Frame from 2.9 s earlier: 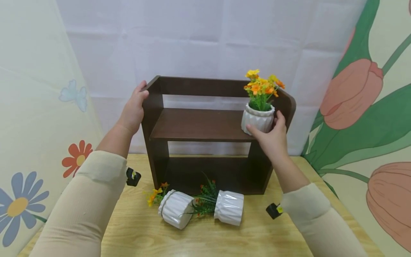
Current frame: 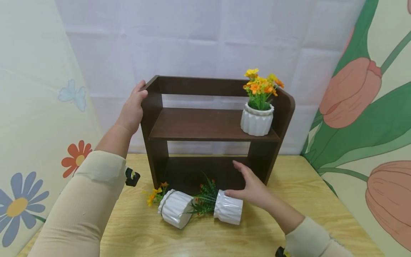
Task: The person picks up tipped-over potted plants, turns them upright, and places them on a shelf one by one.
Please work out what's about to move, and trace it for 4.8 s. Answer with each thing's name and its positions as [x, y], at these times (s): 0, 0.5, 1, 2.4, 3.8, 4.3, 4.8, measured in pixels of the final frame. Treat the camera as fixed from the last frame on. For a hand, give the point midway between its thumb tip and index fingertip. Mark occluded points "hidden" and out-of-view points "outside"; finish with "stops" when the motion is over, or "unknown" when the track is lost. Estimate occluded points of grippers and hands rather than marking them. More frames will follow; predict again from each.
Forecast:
white pot with green grass and small red flowers: [224, 206] [224, 206] [224, 206] [224, 206] [230, 203] [233, 203] [237, 202]
right hand: [222, 176] [218, 188] [216, 196] [213, 205] [221, 201] [225, 201] [231, 200]

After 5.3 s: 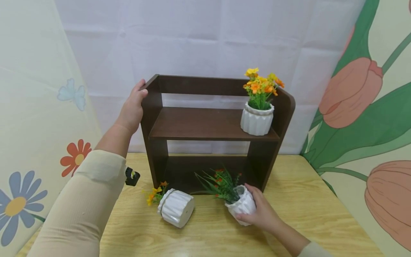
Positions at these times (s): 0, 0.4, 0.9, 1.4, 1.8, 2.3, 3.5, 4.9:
white pot with green grass and small red flowers: [240, 202] [242, 203] [245, 204] [248, 205] [249, 206] stops
right hand: [234, 200] [236, 201] [239, 202] [242, 203] [245, 205] stops

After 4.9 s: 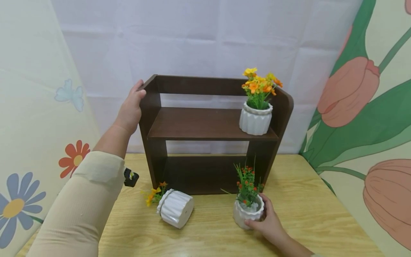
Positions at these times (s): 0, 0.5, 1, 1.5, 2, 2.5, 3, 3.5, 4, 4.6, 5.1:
white pot with green grass and small red flowers: [249, 208] [247, 203] [243, 194] [236, 186] [231, 172] [229, 156] [224, 141] [219, 130] [217, 120] [217, 114] [217, 112]
right hand: [245, 208] [243, 202] [238, 192] [232, 184] [227, 171] [224, 154] [219, 138] [215, 126] [212, 116] [211, 110] [212, 107]

